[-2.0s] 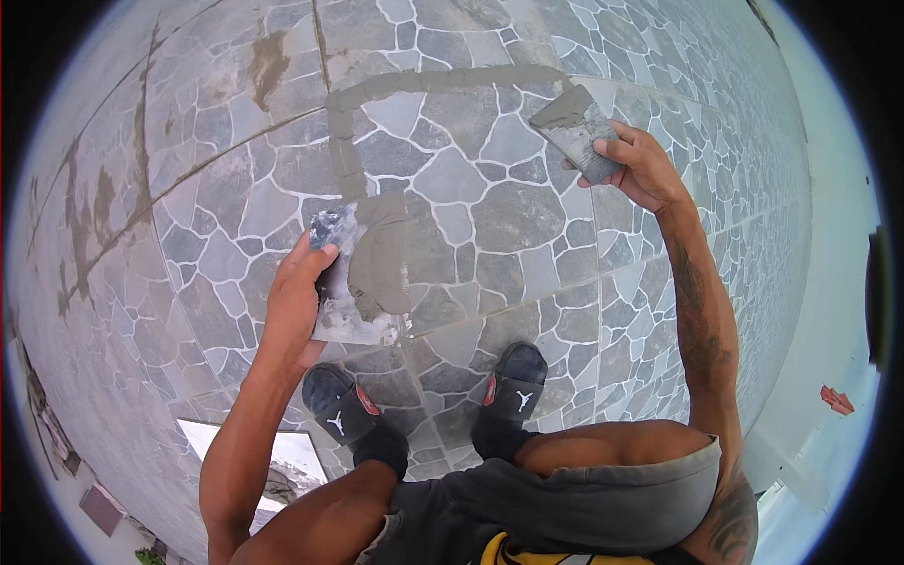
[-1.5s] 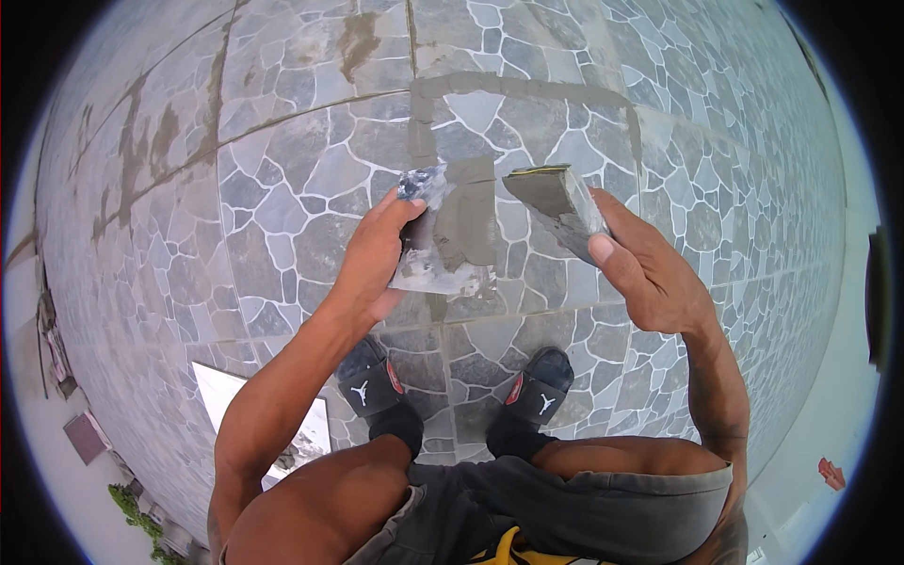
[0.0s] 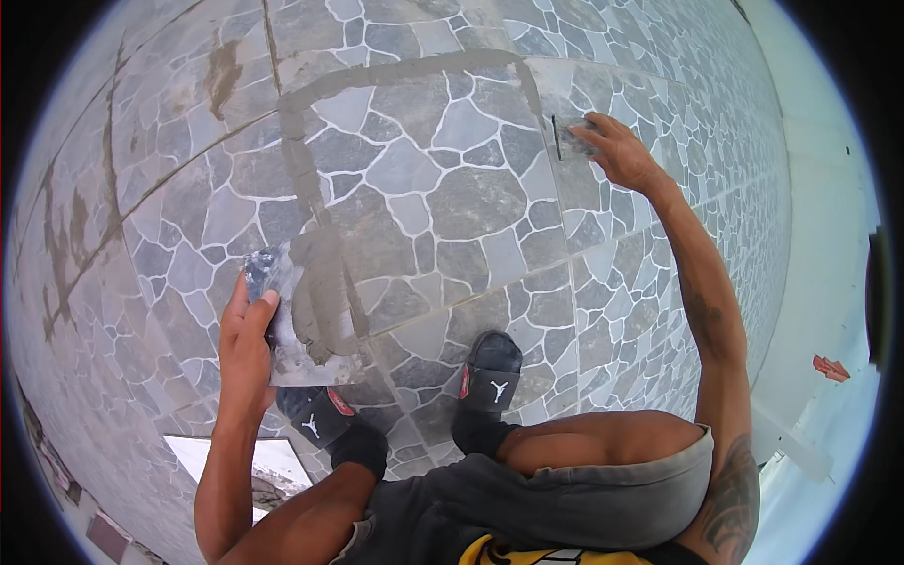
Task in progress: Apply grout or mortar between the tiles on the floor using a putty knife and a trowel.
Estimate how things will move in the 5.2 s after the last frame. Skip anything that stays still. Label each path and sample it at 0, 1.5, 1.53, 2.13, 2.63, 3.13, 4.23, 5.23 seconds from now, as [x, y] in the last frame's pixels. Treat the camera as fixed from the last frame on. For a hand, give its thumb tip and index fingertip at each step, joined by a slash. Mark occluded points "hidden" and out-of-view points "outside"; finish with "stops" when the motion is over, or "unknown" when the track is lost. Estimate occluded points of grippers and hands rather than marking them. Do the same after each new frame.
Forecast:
metal trowel plate with gray mortar: [304, 311] [356, 304] [353, 304] [373, 312] [378, 322] [386, 330] [362, 326] [352, 325]
dark textured grout scraper: [575, 137] [599, 181] [597, 183] [604, 219] [606, 243] [601, 257] [582, 250] [596, 162]
left hand: [269, 294]/[274, 259] [328, 285]/[307, 263] [326, 286]/[303, 265] [346, 296]/[327, 272] [355, 309]/[336, 279] [363, 316]/[345, 285] [333, 310]/[314, 285] [322, 309]/[306, 277]
right hand: [597, 155]/[575, 126] [614, 189]/[597, 171] [616, 190]/[599, 172] [622, 230]/[605, 211] [621, 256]/[608, 238] [616, 265]/[606, 248] [573, 269]/[585, 262] [613, 174]/[611, 161]

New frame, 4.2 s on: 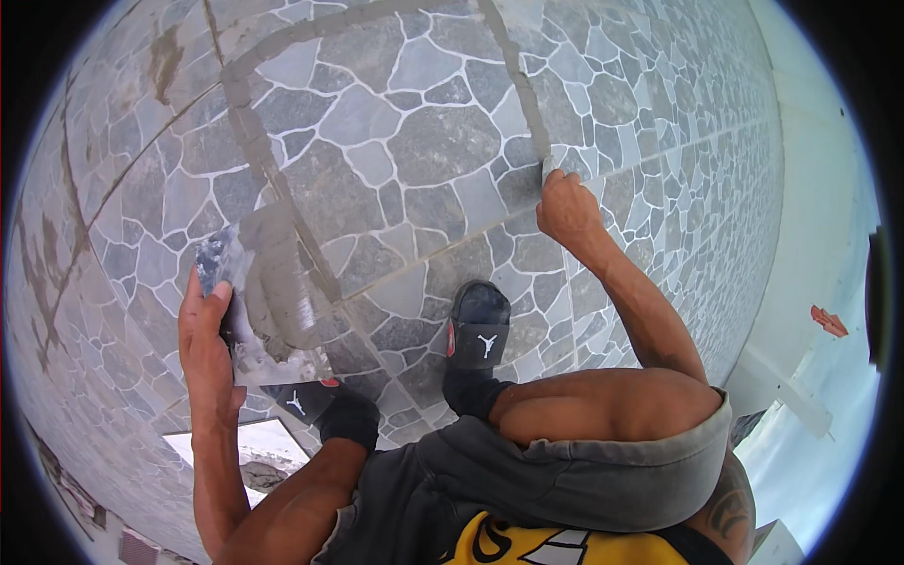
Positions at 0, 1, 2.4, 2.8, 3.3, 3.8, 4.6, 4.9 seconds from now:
metal trowel plate with gray mortar: [264, 299] [241, 300] [291, 78] [186, 359] outside outside [116, 293] [154, 262]
dark textured grout scraper: [552, 175] [555, 62] [548, 74] [572, 202] hidden outside [259, 232] [483, 20]
left hand: [217, 286]/[209, 260] [190, 288]/[191, 252] [258, 38]/[245, 57] [121, 365]/[131, 310] outside/[177, 562] unknown
right hand: [544, 198]/[558, 189] [579, 72]/[575, 60] [576, 92]/[551, 71] [601, 226]/[576, 194] unknown

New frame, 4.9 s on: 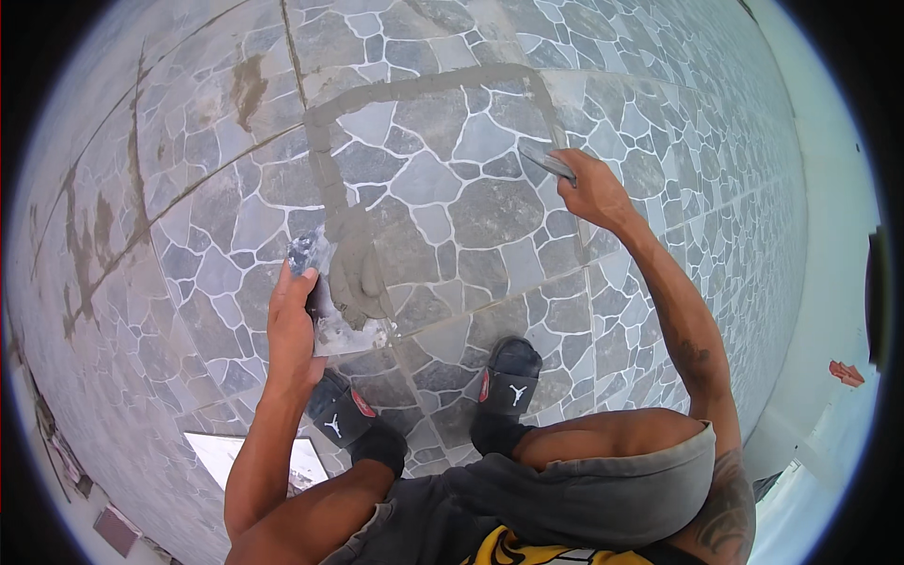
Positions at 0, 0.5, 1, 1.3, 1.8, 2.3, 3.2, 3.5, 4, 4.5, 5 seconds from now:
metal trowel plate with gray mortar: [340, 285] [355, 216] [389, 149] [402, 150] [372, 222] [308, 284] [185, 208] [153, 212] [126, 220] [114, 225] [129, 235]
dark textured grout scraper: [548, 164] [527, 59] [542, 86] [573, 151] [606, 213] [541, 101] [354, 37] [274, 63] [206, 92] [170, 129] [175, 191]
left hand: [310, 272]/[305, 252] [333, 199]/[330, 192] [375, 126]/[370, 132] [388, 126]/[383, 130] [349, 200]/[342, 197] [273, 271]/[273, 254] [162, 199]/[175, 199] [135, 207]/[149, 202] [111, 215]/[125, 206] [100, 221]/[114, 210] [107, 235]/[123, 231]
right hand: [567, 180]/[555, 155] [544, 65]/[529, 53] [561, 91]/[543, 80] [589, 167]/[574, 151] [619, 225]/[609, 209] [541, 98]/[542, 96] [348, 33]/[367, 36] [266, 64]/[285, 62] [201, 97]/[216, 92] [172, 132]/[177, 126] [186, 189]/[182, 187]

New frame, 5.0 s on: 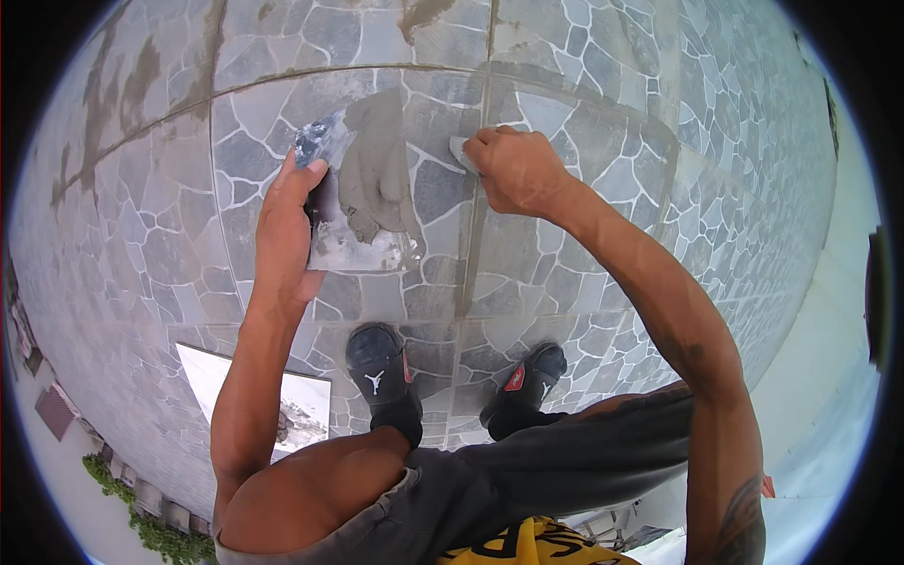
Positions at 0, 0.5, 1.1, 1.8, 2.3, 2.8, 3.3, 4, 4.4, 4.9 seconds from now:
metal trowel plate with gray mortar: [362, 186] [377, 226] [451, 381] [620, 542] [615, 560] [611, 556] [609, 533] [619, 519] [602, 467] [522, 307]
dark textured grout scraper: [465, 153] [479, 313] [625, 406] outside [664, 555] [695, 524] [682, 540] [699, 432] [746, 267] [712, 177]
left hand: [315, 169]/[314, 154] [332, 213]/[341, 179] [418, 385]/[425, 353] [612, 554]/[629, 533] outside/[622, 556] outside/[618, 547] [597, 551]/[609, 517] [617, 544]/[618, 495] [597, 480]/[596, 435] [505, 297]/[492, 258]
right hand: [498, 173]/[485, 159] [495, 326]/[488, 310] [635, 427]/[619, 384] outside [660, 535]/outside [698, 532]/[701, 517] [687, 546]/[690, 535] [708, 446]/[710, 423] [751, 271]/[749, 264] [712, 169]/[719, 174]

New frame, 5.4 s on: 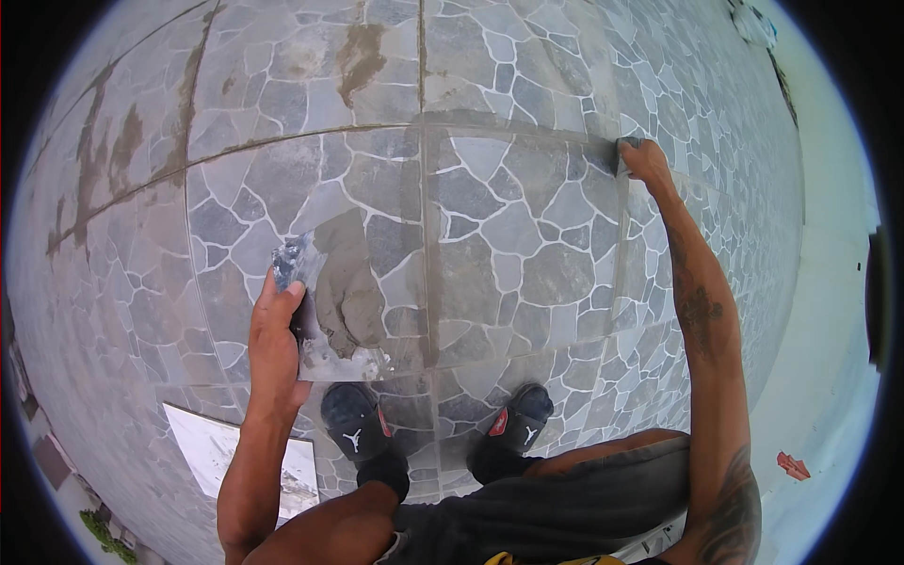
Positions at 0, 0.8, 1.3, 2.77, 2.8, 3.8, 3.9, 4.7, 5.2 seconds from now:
metal trowel plate with gray mortar: [333, 299] [196, 380] [222, 535] outside outside outside outside outside outside
dark textured grout scraper: [626, 155] [436, 141] [275, 306] outside outside outside outside outside outside
left hand: [294, 282]/[301, 249] [159, 385]/[166, 349] [201, 544]/[199, 520] outside/[236, 547] outside/[234, 547] outside/[219, 558] stops
right hand: [621, 141]/[627, 154] [416, 143]/[443, 143] [272, 319]/[276, 287] outside outside outside outside outside outside

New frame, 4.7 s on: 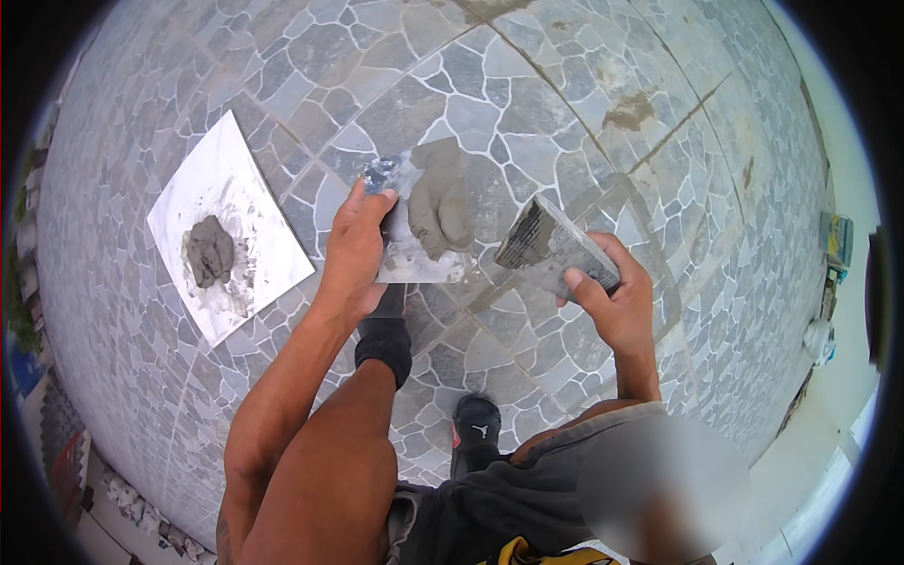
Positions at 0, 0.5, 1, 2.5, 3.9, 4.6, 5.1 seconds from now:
metal trowel plate with gray mortar: [420, 215] [410, 211] [410, 214] [417, 222] [610, 27] outside outside
dark textured grout scraper: [557, 250] [528, 254] [520, 278] [541, 279] [752, 90] outside outside
left hand: [391, 193]/[395, 176] [374, 196]/[364, 181] [377, 199]/[371, 182] [388, 208]/[377, 189] [610, 2]/[587, 9] outside outside
right hand: [570, 275]/[567, 244] [537, 297]/[540, 248] [538, 313]/[520, 261] [558, 313]/[552, 266] [779, 91]/[750, 98] outside outside

